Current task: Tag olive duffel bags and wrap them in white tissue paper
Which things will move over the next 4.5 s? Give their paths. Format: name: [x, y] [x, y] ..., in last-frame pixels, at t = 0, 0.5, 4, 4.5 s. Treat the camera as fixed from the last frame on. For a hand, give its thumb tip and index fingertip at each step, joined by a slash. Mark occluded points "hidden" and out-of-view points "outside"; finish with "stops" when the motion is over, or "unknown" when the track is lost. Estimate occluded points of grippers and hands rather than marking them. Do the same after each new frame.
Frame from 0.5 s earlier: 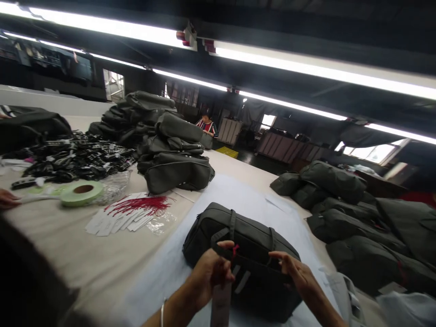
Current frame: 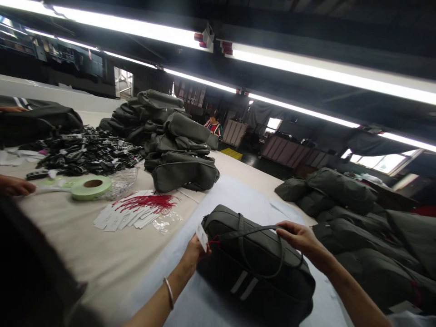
white tissue paper sheet: [249, 213] [249, 213] [262, 233] [257, 235]
white hang tag with red string: [202, 238] [221, 258] stops
left hand: [211, 240]/[208, 237] [206, 232]/[205, 221] [229, 211]/[229, 214] [219, 225]/[220, 226]
right hand: [275, 229]/[273, 231] [287, 222]/[281, 223] unknown

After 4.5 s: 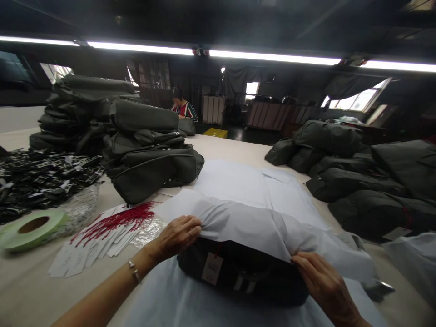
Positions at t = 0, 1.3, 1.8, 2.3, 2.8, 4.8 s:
white tissue paper sheet: [249, 227] [254, 227] [254, 230] [251, 227] [251, 227] outside
left hand: [199, 232]/[201, 233] [259, 247]/[265, 221] [257, 254]/[270, 230] [207, 265]/[210, 242] outside outside
right hand: [299, 264]/[291, 260] [301, 229]/[291, 214] [279, 254]/[279, 228] [309, 281]/[307, 254] outside outside

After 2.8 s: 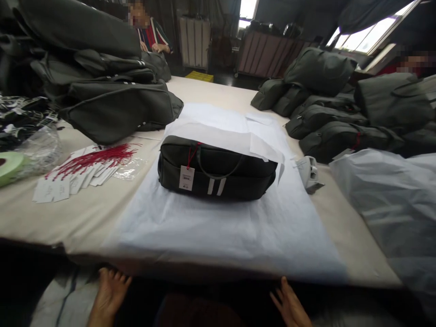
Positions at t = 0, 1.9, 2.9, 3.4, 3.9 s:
white tissue paper sheet: [221, 213] [230, 223] [211, 153] [223, 153] [236, 153]
left hand: [109, 264]/[118, 258] [75, 201]/[63, 202] [209, 114]/[219, 99] unknown
right hand: [286, 280]/[280, 278] [363, 234]/[340, 230] [286, 133]/[285, 101] unknown

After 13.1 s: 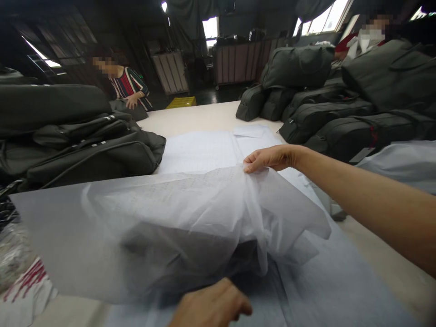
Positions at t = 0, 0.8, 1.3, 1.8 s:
olive duffel bag with white stripes: [194, 250] [194, 250] [185, 266] hidden
white tissue paper sheet: [181, 227] [185, 234] [183, 237] [176, 234]
left hand: outside/[247, 315] [257, 292]/[251, 261] [258, 255]/[261, 247] unknown
right hand: [246, 174]/[248, 173] [246, 172]/[249, 172] [241, 175]/[253, 166] [241, 158]/[246, 158]

